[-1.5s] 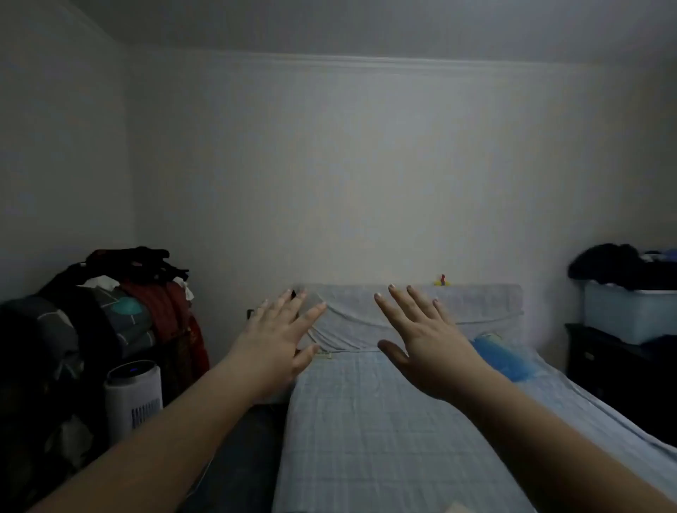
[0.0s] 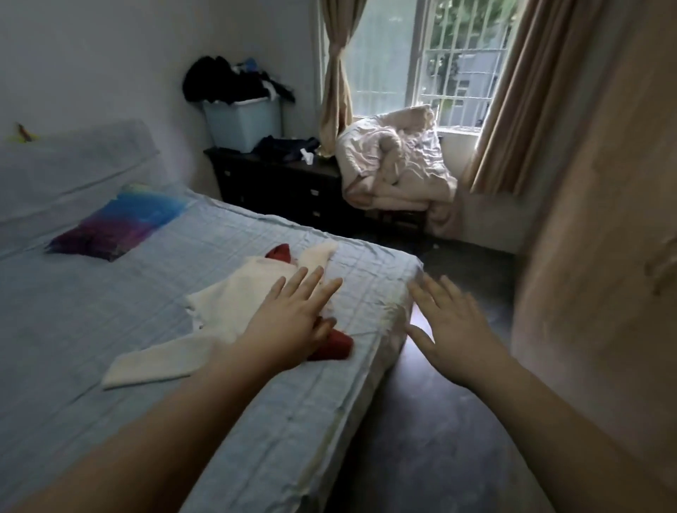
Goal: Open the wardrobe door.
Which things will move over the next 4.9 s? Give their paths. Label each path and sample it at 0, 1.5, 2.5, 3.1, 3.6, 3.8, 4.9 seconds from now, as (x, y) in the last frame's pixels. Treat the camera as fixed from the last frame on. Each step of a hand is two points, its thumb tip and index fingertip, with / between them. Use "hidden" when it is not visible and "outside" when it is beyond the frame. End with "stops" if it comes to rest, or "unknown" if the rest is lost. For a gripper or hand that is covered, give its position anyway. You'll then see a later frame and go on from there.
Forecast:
wooden wardrobe door with brass handle: hidden (654, 139) (654, 139) (604, 144) (559, 148) (555, 152) (517, 177)
left hand: (336, 315)/(339, 275) (518, 159)/(524, 144) (567, 157)/(586, 156) (539, 159)/(556, 153) (493, 167)/(508, 163) (488, 168)/(503, 164) (588, 154)/(601, 152)
right hand: (410, 325)/(410, 283) (550, 163)/(560, 157) (575, 161)/(595, 154) (543, 162)/(557, 158) (499, 162)/(509, 163) (491, 166)/(501, 167) (528, 175)/(542, 168)

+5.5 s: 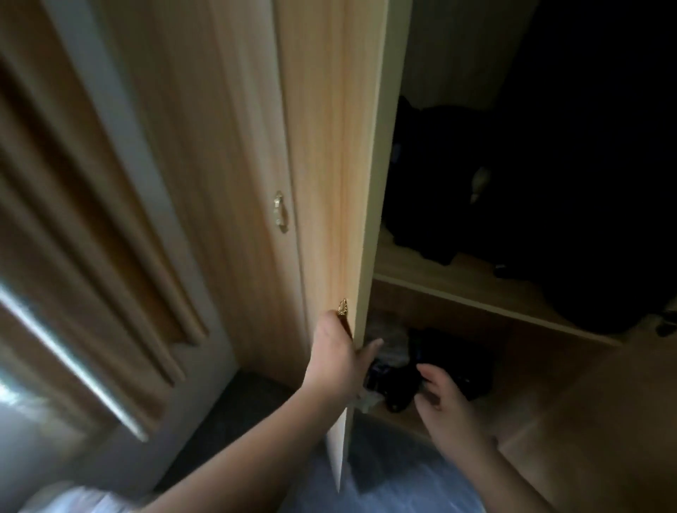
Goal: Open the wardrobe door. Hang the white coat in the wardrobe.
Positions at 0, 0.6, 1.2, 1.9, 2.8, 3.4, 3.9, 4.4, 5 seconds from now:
wooden wardrobe door with brass handle: (338, 201) (213, 201) outside stops
left hand: (378, 341)/(346, 321) (166, 346)/(178, 345) outside/(310, 463) unknown
right hand: (415, 393)/(412, 365) (290, 407)/(281, 377) outside unknown

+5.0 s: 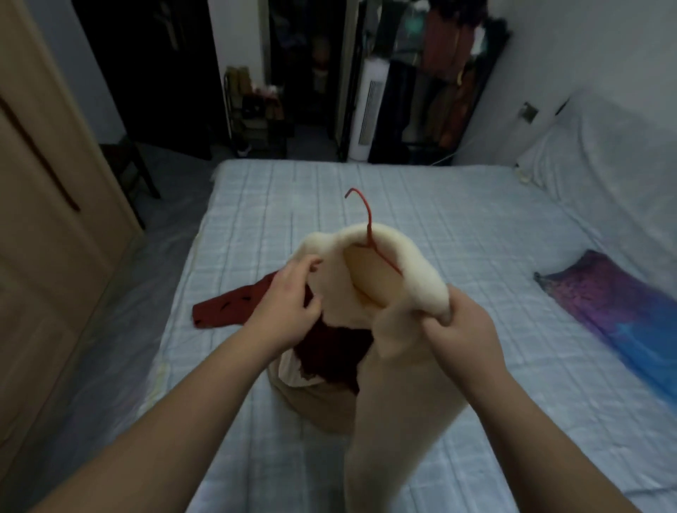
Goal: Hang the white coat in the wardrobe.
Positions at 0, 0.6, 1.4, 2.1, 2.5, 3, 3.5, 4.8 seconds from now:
white coat on a red hanger: (391, 354) outside hidden hidden hidden hidden hidden hidden
left hand: (320, 297)/(320, 258) (435, 444)/(453, 361) unknown
right hand: (426, 320)/(421, 298) outside unknown

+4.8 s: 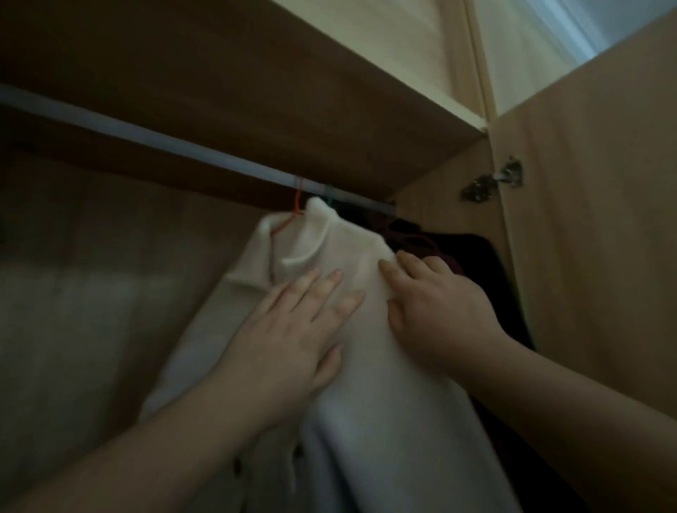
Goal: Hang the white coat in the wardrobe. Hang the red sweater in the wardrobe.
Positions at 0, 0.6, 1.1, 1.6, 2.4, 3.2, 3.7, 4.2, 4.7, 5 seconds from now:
white coat on a red hanger: (349, 391) (315, 412) stops

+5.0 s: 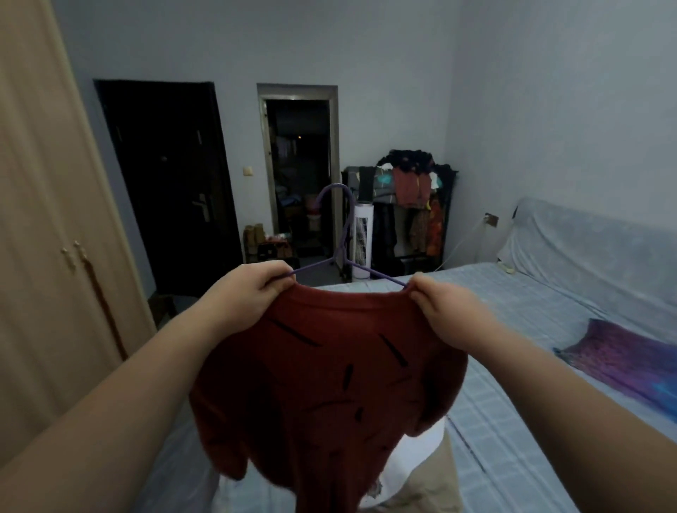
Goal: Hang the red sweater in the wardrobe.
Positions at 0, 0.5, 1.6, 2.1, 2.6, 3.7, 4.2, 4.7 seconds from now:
red sweater on a purple hanger: (333, 381) (360, 412) outside hidden hidden hidden hidden hidden
left hand: (292, 278)/(297, 284) (269, 306)/(279, 306) unknown
right hand: (408, 292)/(407, 296) (398, 278)/(389, 278) outside unknown

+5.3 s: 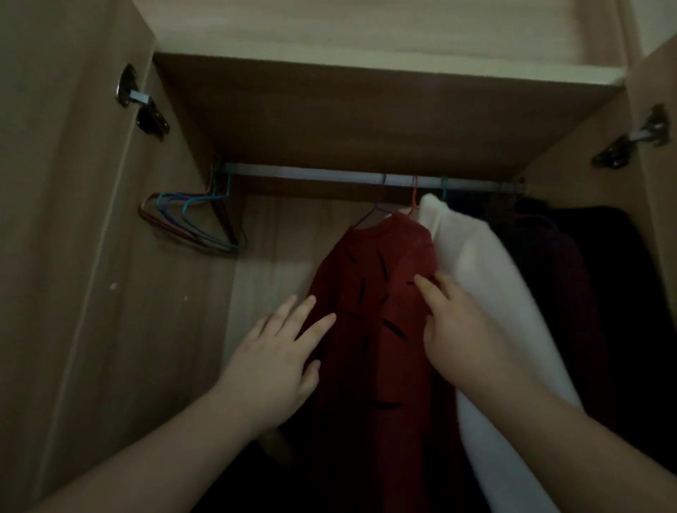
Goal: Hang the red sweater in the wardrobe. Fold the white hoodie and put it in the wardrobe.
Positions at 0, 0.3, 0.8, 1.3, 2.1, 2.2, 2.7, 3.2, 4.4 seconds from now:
left hand: (317, 361)/(328, 314) outside/(317, 436) unknown
right hand: (430, 322)/(417, 279) outside/(452, 489) unknown

